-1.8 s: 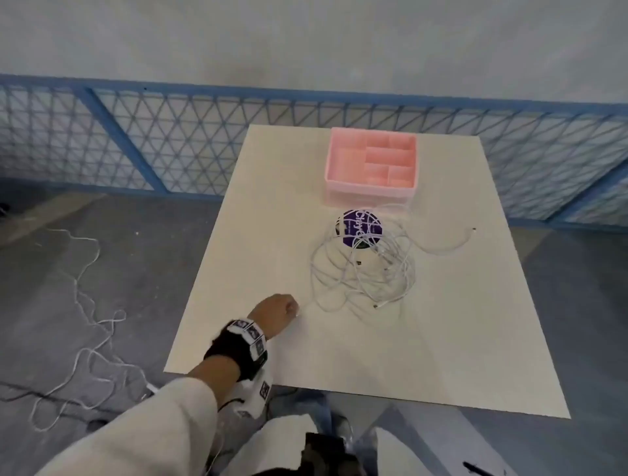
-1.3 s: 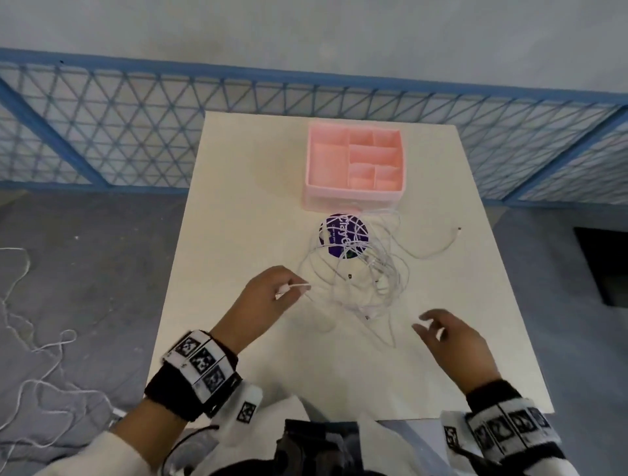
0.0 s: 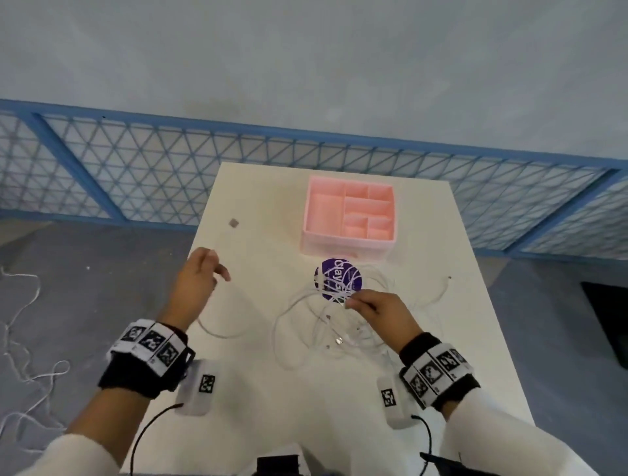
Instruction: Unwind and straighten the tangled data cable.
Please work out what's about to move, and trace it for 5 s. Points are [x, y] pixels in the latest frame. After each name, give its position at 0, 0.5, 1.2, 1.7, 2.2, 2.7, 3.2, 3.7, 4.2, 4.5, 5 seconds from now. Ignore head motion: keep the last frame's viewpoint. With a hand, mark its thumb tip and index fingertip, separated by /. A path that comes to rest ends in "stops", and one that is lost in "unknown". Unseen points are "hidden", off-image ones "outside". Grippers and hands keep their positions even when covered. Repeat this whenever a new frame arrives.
white data cable bunch: [334, 316] [341, 317] [338, 318] [343, 320] [348, 315] [361, 315] [349, 314] [328, 323] [333, 322] [330, 307] [334, 310]
left hand: [211, 251]/[218, 262] [213, 246]/[222, 252] [298, 231]/[300, 250] [216, 263]/[222, 274] [180, 275]/[184, 284] [343, 246]/[345, 265] [178, 255]/[191, 265] [282, 241]/[286, 258] [283, 236]/[288, 258] [212, 235]/[230, 252] [194, 251]/[207, 262]
right hand: [348, 301]/[347, 311] [385, 305]/[390, 305] [353, 254]/[346, 252] [388, 280]/[388, 290] [408, 255]/[405, 266] [373, 251]/[384, 232] [402, 249]/[424, 266] [357, 258]/[366, 275] [370, 275]/[374, 267] [391, 232]/[384, 228] [394, 246]/[397, 251]

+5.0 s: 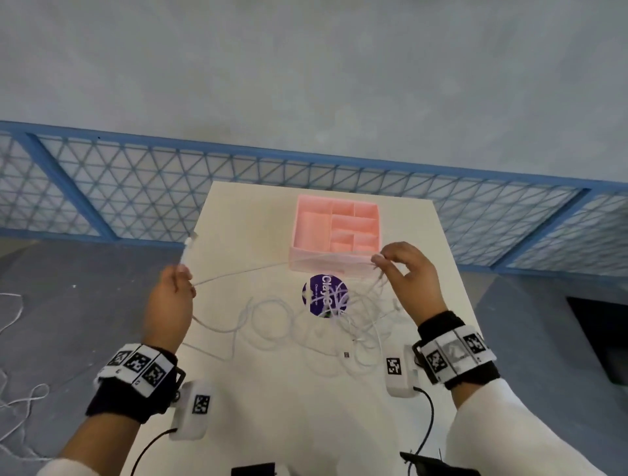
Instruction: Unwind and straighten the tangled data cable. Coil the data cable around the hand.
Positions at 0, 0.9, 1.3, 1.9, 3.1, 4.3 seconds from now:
white data cable bunch: [319, 324] [321, 324] [316, 329] [349, 343] [369, 346] [330, 332]
left hand: [181, 267]/[194, 278] [221, 227]/[232, 244] [141, 254]/[152, 262] [332, 261]/[331, 283] [286, 260]/[302, 265] [230, 304]/[253, 304]
right hand: [374, 260]/[377, 266] [382, 255]/[377, 259] [420, 282]/[419, 289] [373, 268]/[388, 244] [513, 354]/[522, 321] [326, 350]/[337, 353]

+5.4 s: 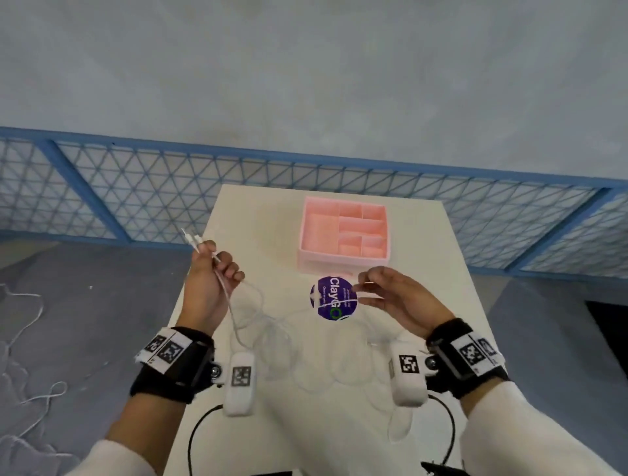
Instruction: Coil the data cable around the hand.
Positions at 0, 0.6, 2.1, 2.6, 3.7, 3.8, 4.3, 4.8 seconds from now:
white data cable bunch: [309, 339] [286, 330] [375, 339] [327, 335] [300, 324] [304, 324] [328, 323] [348, 323]
left hand: [209, 241]/[219, 249] [148, 229]/[157, 233] [349, 272]/[365, 295] [185, 247]/[194, 259] [217, 261]/[227, 266] [229, 266]/[238, 271] [258, 276]/[269, 276] [299, 291]/[300, 286]
right hand: [367, 275]/[362, 279] [314, 298]/[331, 311] [389, 284]/[386, 282] [454, 317]/[453, 323] [424, 264]/[422, 278] [429, 247]/[423, 252] [497, 328]/[505, 287] [399, 373]/[394, 371]

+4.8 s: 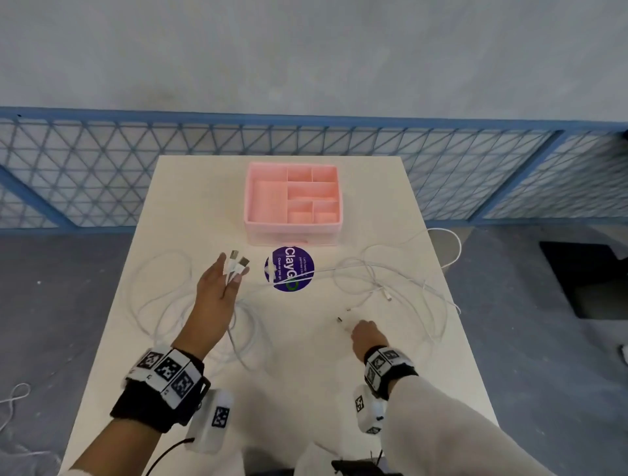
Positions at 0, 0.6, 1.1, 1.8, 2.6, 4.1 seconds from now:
white data cable bunch: [299, 294] [275, 302] [263, 310] [272, 308] [307, 266] [311, 298]
left hand: [237, 269]/[242, 262] [275, 268]/[299, 259] [199, 237]/[217, 259] [130, 243]/[148, 262] [132, 215]/[152, 230] [200, 238]/[212, 262]
right hand: [356, 336]/[353, 334] [276, 282]/[273, 286] [253, 304]/[259, 319] [315, 263]/[337, 275] [393, 230]/[406, 240] [364, 308]/[381, 254]

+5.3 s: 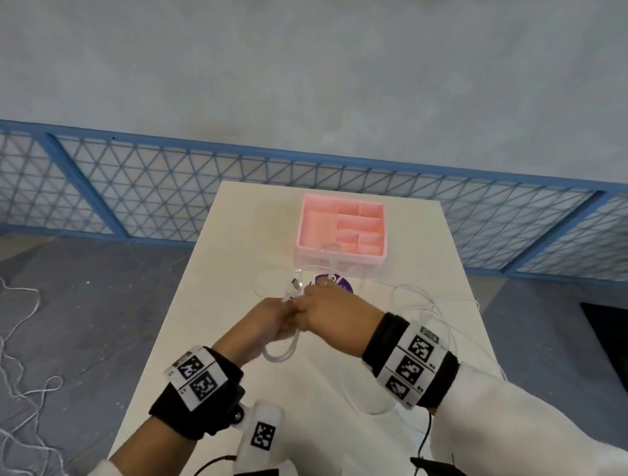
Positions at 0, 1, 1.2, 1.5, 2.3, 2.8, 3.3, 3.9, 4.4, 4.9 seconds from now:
white data cable bunch: [314, 319] [315, 316] [302, 317] [291, 304] [239, 296] [280, 304] [260, 303] [277, 286] [233, 265] [291, 295]
left hand: [304, 306]/[313, 317] [291, 283]/[308, 295] [299, 271]/[308, 296] [286, 267]/[305, 286] [232, 236]/[225, 257] [304, 289]/[309, 294] [277, 272]/[286, 287] [297, 258]/[294, 285] [240, 231]/[245, 254] [312, 272]/[311, 294]
right hand: [316, 333]/[311, 335] [318, 282]/[302, 273] [293, 285]/[281, 263] [285, 320]/[279, 282] [306, 352]/[302, 346] [306, 273]/[325, 285] [355, 271]/[367, 287] [306, 306]/[284, 285] [336, 313]/[332, 314] [305, 291]/[322, 308]

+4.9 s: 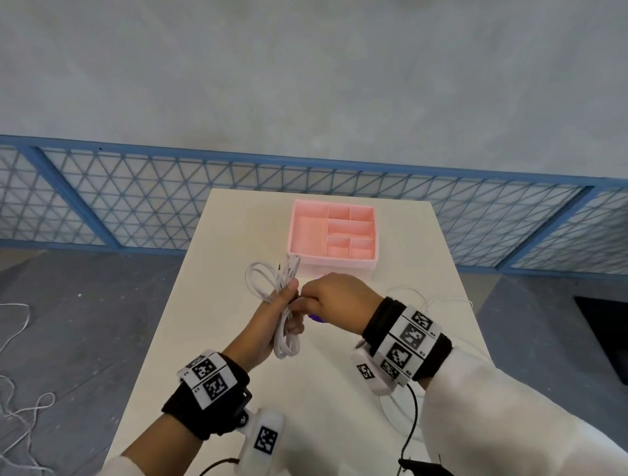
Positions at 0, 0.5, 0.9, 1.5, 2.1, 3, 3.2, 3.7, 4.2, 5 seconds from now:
white data cable bunch: [279, 306] [267, 312] [259, 308] [276, 303] [224, 278] [237, 305] [245, 310] [277, 309] [224, 290] [279, 314]
left hand: [300, 281]/[299, 304] [298, 305]/[303, 297] [278, 290]/[278, 301] [289, 280]/[302, 301] [233, 255]/[240, 273] [267, 292]/[252, 304] [274, 299]/[277, 299] [296, 283]/[293, 317] [229, 267]/[240, 286] [307, 295]/[304, 314]
right hand: [293, 302]/[311, 318] [325, 305]/[334, 308] [331, 285]/[320, 284] [300, 313]/[299, 294] [327, 344]/[328, 346] [343, 289]/[344, 296] [342, 269]/[347, 283] [297, 315]/[287, 311] [327, 318]/[320, 313] [290, 315]/[327, 312]

